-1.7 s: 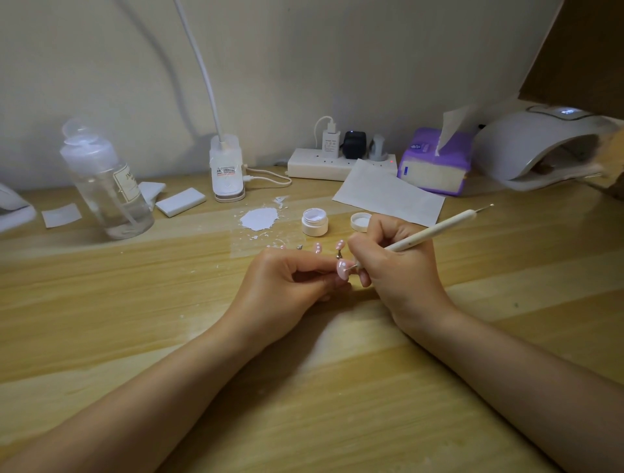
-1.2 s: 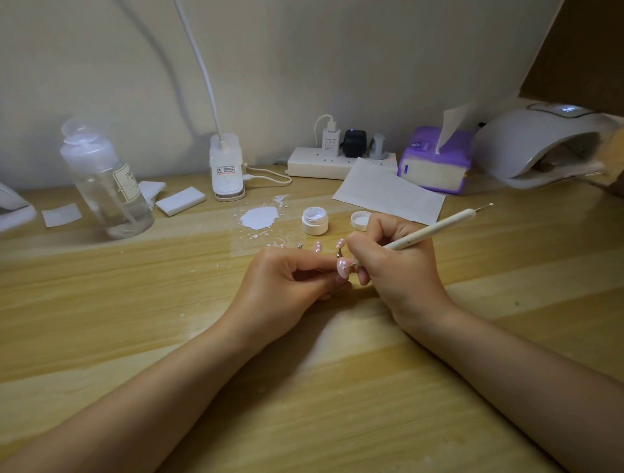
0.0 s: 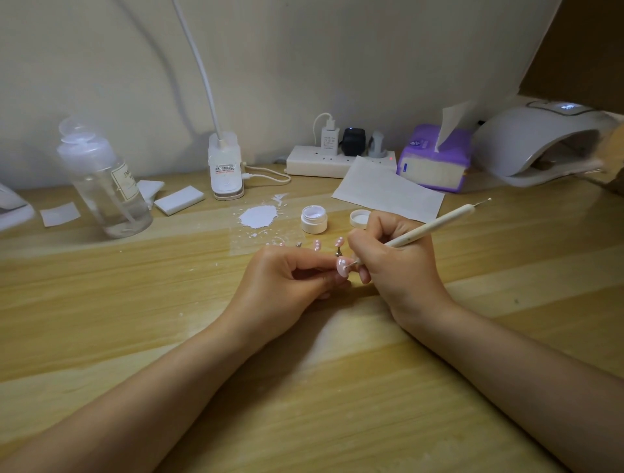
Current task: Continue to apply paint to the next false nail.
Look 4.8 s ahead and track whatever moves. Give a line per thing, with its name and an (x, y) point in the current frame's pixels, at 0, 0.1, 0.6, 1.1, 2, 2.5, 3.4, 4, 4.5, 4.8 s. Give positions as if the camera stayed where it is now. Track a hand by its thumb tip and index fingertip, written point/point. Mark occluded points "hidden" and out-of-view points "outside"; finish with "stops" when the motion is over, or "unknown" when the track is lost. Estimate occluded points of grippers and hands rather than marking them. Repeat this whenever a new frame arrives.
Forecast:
pink dotted false nail on metal stand: (342, 266) (342, 266) (342, 266) (340, 262) (334, 255) stops
left hand: (348, 276)/(359, 265) (347, 275)/(359, 265) (347, 277)/(358, 264) (349, 269)/(358, 260) (343, 263)/(352, 255) stops
right hand: (344, 238)/(369, 251) (343, 238)/(368, 253) (345, 235)/(373, 251) (351, 197)/(370, 236) (337, 241)/(371, 241) stops

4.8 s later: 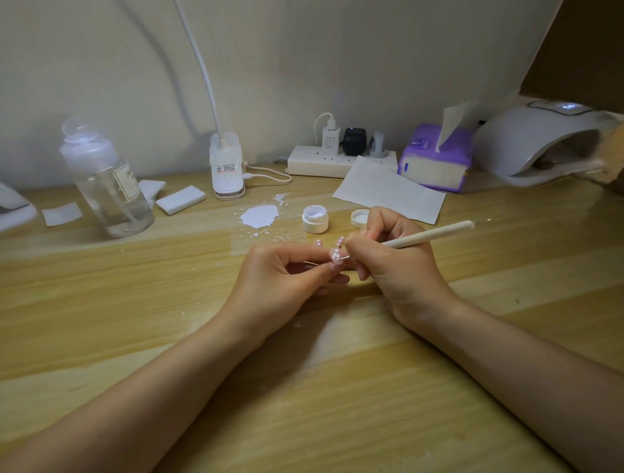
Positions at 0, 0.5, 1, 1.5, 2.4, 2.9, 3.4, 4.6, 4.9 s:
white dotting tool: (416, 238) (418, 238) (417, 238) (447, 233) (397, 198) (401, 209) (436, 232) (424, 234) (425, 235)
right hand: (335, 244)/(372, 244) (338, 242)/(374, 243) (334, 244)/(374, 244) (372, 197)/(398, 228) (399, 170)/(422, 156) (401, 171)/(396, 191) (368, 187)/(347, 218) (354, 233)/(380, 241) (353, 233)/(379, 245)

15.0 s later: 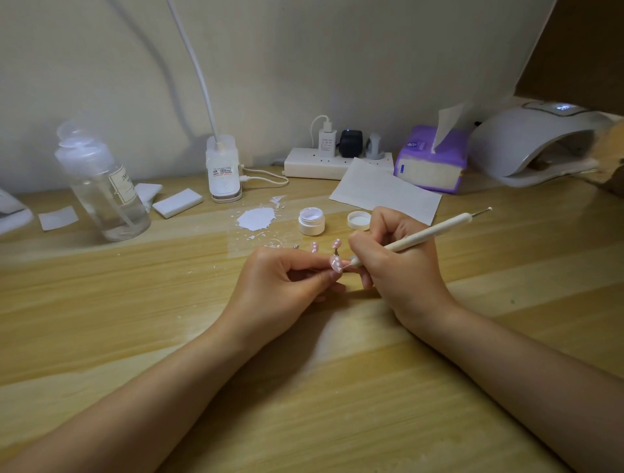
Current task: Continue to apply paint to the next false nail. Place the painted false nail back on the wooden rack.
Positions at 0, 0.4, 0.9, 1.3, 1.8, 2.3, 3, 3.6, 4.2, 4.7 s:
white dotting tool: (418, 237) (441, 234) (402, 242) (393, 257) (411, 241) (403, 246) (392, 249) (487, 189) (441, 252) (435, 249)
pink dotted false nail on metal stand: (336, 263) (337, 261) (329, 249) (330, 243) (354, 234) (354, 243) stops
pink dotted false nail on metal stand: (336, 245) (336, 245) (336, 245) (336, 245) (336, 245) (336, 245) (339, 246) (354, 266) (352, 272) (352, 273)
left hand: (344, 269)/(361, 263) (344, 268)/(354, 261) (340, 257)/(349, 249) (337, 254)/(349, 241) (324, 239)/(328, 195) (347, 250)/(353, 199) (339, 237)/(364, 207) (359, 279)/(370, 273) (347, 281)/(366, 268) (347, 283)/(363, 269)
right hand: (350, 239)/(376, 251) (366, 192)/(389, 229) (325, 241)/(353, 211) (320, 249)/(344, 222) (347, 239)/(370, 216) (346, 251)/(364, 227) (343, 261)/(357, 233) (434, 130)/(387, 175) (345, 247)/(385, 258) (348, 262)/(385, 265)

